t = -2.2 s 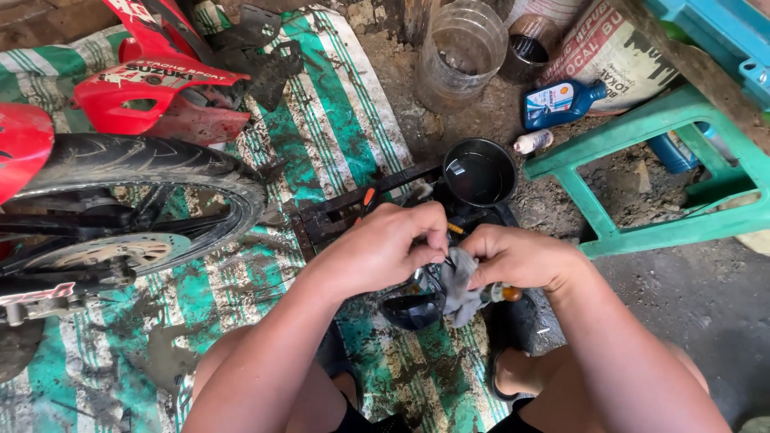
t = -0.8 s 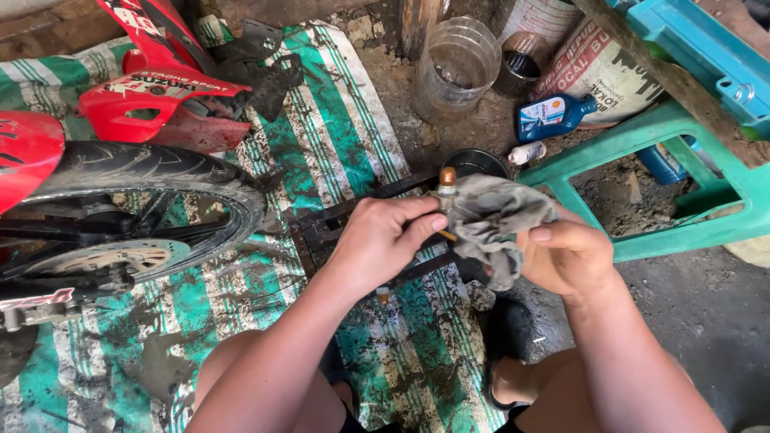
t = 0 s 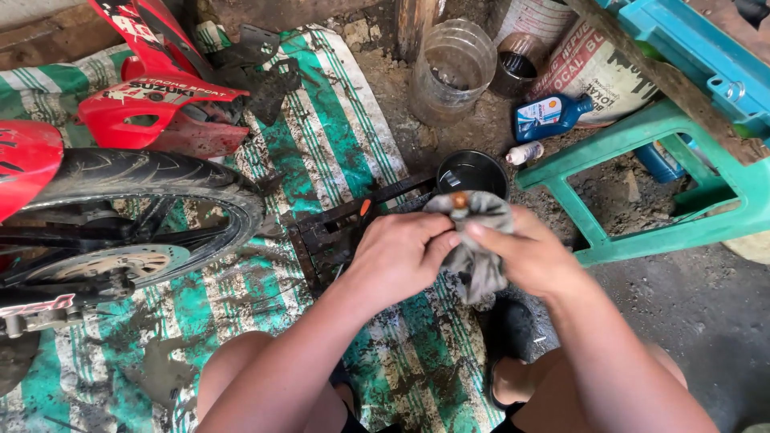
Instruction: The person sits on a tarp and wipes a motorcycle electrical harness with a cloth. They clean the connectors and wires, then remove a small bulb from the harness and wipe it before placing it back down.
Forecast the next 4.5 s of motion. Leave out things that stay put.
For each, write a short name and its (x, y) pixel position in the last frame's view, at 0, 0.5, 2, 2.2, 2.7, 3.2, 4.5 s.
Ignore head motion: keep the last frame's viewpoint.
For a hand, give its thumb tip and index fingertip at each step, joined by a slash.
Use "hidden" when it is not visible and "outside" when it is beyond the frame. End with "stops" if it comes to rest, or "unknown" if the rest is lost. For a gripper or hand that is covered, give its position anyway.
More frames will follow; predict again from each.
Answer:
black wiring harness with bulbs: (455, 221) (452, 224) (419, 261) (420, 267) (425, 265) (441, 236) (433, 267)
grey and green cloth: (479, 243) (478, 231) (479, 252) (476, 244) (495, 219) (510, 213) (508, 213)
left hand: (449, 233)/(454, 247) (455, 230)/(458, 248) (430, 213)/(425, 250) (435, 208)/(437, 261) (438, 208)/(454, 243) (452, 229)/(447, 227) (430, 203)/(438, 243)
right hand: (477, 232)/(455, 226) (474, 208)/(462, 221) (457, 240)/(453, 207) (456, 230)/(454, 220) (468, 218)/(480, 178) (531, 176)/(523, 175) (525, 186)/(510, 184)

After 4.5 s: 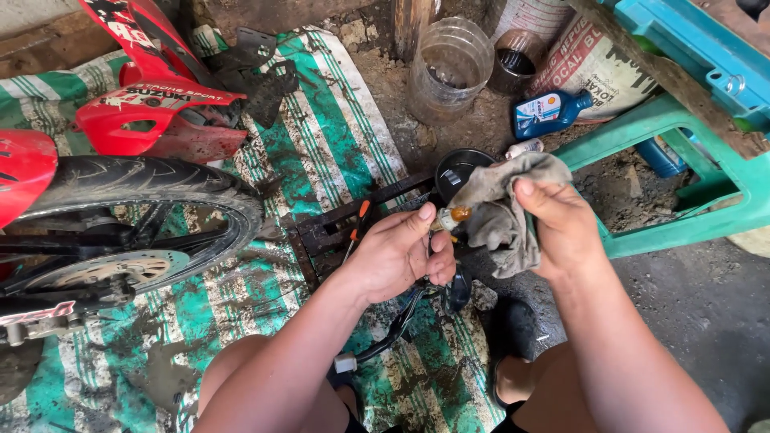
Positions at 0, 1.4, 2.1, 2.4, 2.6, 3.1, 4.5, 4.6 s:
black wiring harness with bulbs: (431, 267) (439, 220) (396, 218) (381, 210) (381, 207) (379, 193) (420, 198) (423, 201)
grey and green cloth: (505, 212) (510, 236) (499, 173) (478, 188) (475, 191) (467, 201) hidden hidden
left hand: (426, 203)/(436, 243) (443, 230)/(435, 221) (379, 181)/(380, 184) (364, 161)/(371, 167) (350, 149)/(360, 157) (334, 138)/(340, 149) (358, 144)/(361, 157) (359, 144)/(362, 156)
right hand: (522, 184)/(507, 182) (566, 192)/(500, 182) (505, 165)/(499, 176) (459, 199)/(458, 191) (467, 198)/(466, 202) (468, 188)/(479, 185) (443, 229)/(441, 185) (446, 227)/(444, 188)

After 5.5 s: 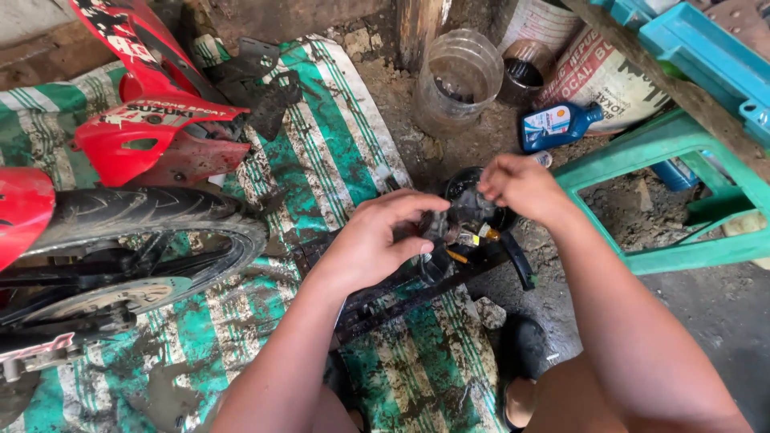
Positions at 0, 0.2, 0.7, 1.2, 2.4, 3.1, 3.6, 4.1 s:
black wiring harness with bulbs: (438, 235) (422, 223) (404, 209) (403, 194) (392, 205) (396, 217) stops
grey and green cloth: (472, 207) (464, 200) (469, 193) (477, 201) (474, 192) (490, 184) (511, 166) (500, 183)
left hand: (429, 246)/(447, 204) (419, 239)/(431, 202) (397, 216)/(404, 192) (380, 201)/(409, 202) (390, 206)/(358, 167) (366, 193)/(363, 157) (358, 182)/(363, 141) (364, 188)/(369, 146)
right hand: (494, 176)/(483, 183) (474, 210)/(479, 196) (471, 198)/(485, 188) (474, 198)/(473, 195) (473, 225)/(467, 202) (477, 158)/(484, 179) (493, 153)/(495, 155) (492, 192)/(499, 176)

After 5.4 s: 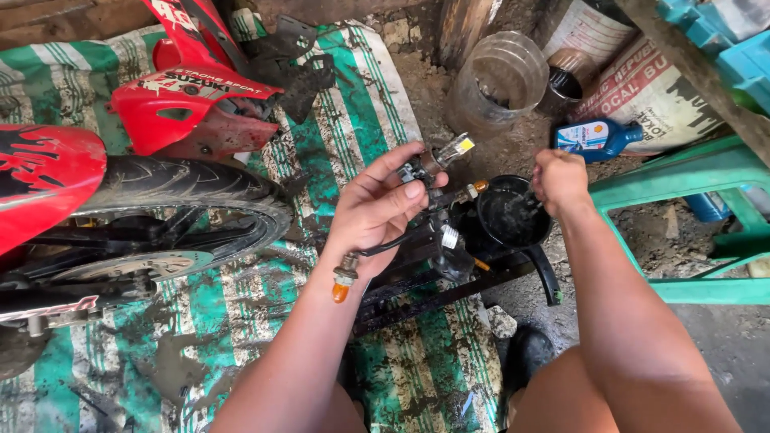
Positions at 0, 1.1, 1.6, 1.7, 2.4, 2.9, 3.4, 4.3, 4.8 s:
black wiring harness with bulbs: (433, 216) (463, 233) (477, 283) (478, 288) (440, 299) (437, 289) (439, 245) (466, 262) (468, 264)
grey and green cloth: (532, 197) (566, 226) (522, 241) (515, 258) (490, 277) (496, 267) (549, 231) (495, 269) (493, 276)
left hand: (422, 185)/(420, 140) (453, 236)/(486, 213) (460, 287)/(499, 259) (464, 290)/(501, 258) (421, 313)/(458, 281) (416, 292)/(454, 267) (430, 262)/(464, 232) (458, 277)/(490, 249) (452, 270)/(488, 251)
right hand: (541, 148)/(535, 163) (561, 224)/(573, 203) (539, 220)/(542, 229) (524, 234)/(529, 244) (497, 292)/(490, 272) (503, 292)/(539, 276) (584, 230)/(576, 216) (500, 264)/(500, 250) (500, 267)/(496, 240)

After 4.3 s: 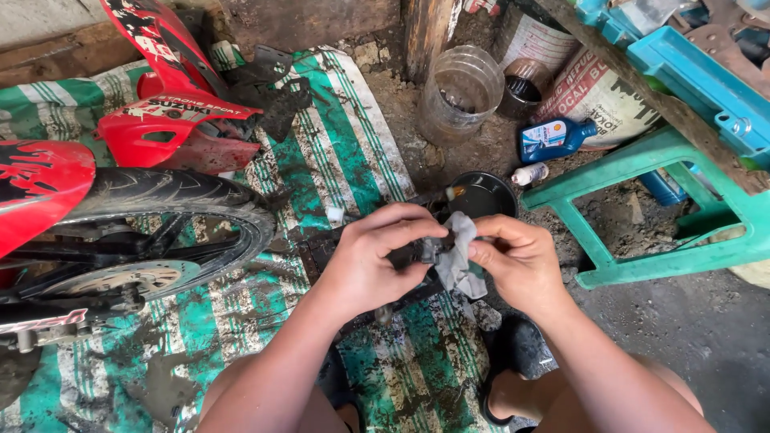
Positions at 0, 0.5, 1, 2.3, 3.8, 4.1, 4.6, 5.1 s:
black wiring harness with bulbs: (426, 248) (428, 250) (432, 245) (428, 234) (439, 246) (441, 247) (432, 260) (435, 269)
grey and green cloth: (458, 257) (458, 265) (487, 249) (492, 284) (499, 248) (485, 268) (470, 256) (471, 260)
left hand: (422, 264)/(445, 233) (416, 259)/(444, 236) (415, 254)/(447, 235) (405, 240)/(441, 237) (433, 257)/(448, 227) (441, 262)/(449, 221) (441, 254)/(439, 227) (444, 246)/(440, 230)
right hand: (462, 252)/(461, 240) (464, 256)/(458, 231) (512, 219)/(494, 219) (485, 242)/(484, 220) (504, 217)/(490, 211) (471, 251)/(461, 228) stops

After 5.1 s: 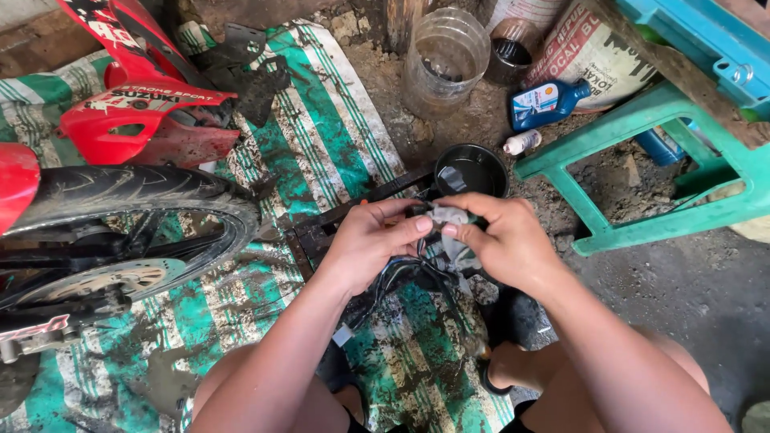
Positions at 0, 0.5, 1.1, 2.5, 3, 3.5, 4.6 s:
black wiring harness with bulbs: (419, 250) (420, 250) (421, 254) (427, 231) (428, 239) stops
grey and green cloth: (455, 238) (467, 230) (476, 229) (482, 228) (471, 242) (468, 248) (489, 242)
left hand: (426, 225)/(422, 209) (417, 215)/(418, 205) (424, 220)/(423, 210) (427, 251)/(439, 207) (425, 251)/(444, 221) (422, 253)/(445, 224) (428, 256)/(445, 227)
right hand: (450, 233)/(440, 209) (476, 243)/(458, 199) (480, 250)/(466, 205) (485, 213)/(475, 213) (465, 230)/(461, 232) (470, 234)/(458, 241) (499, 233)/(464, 205)

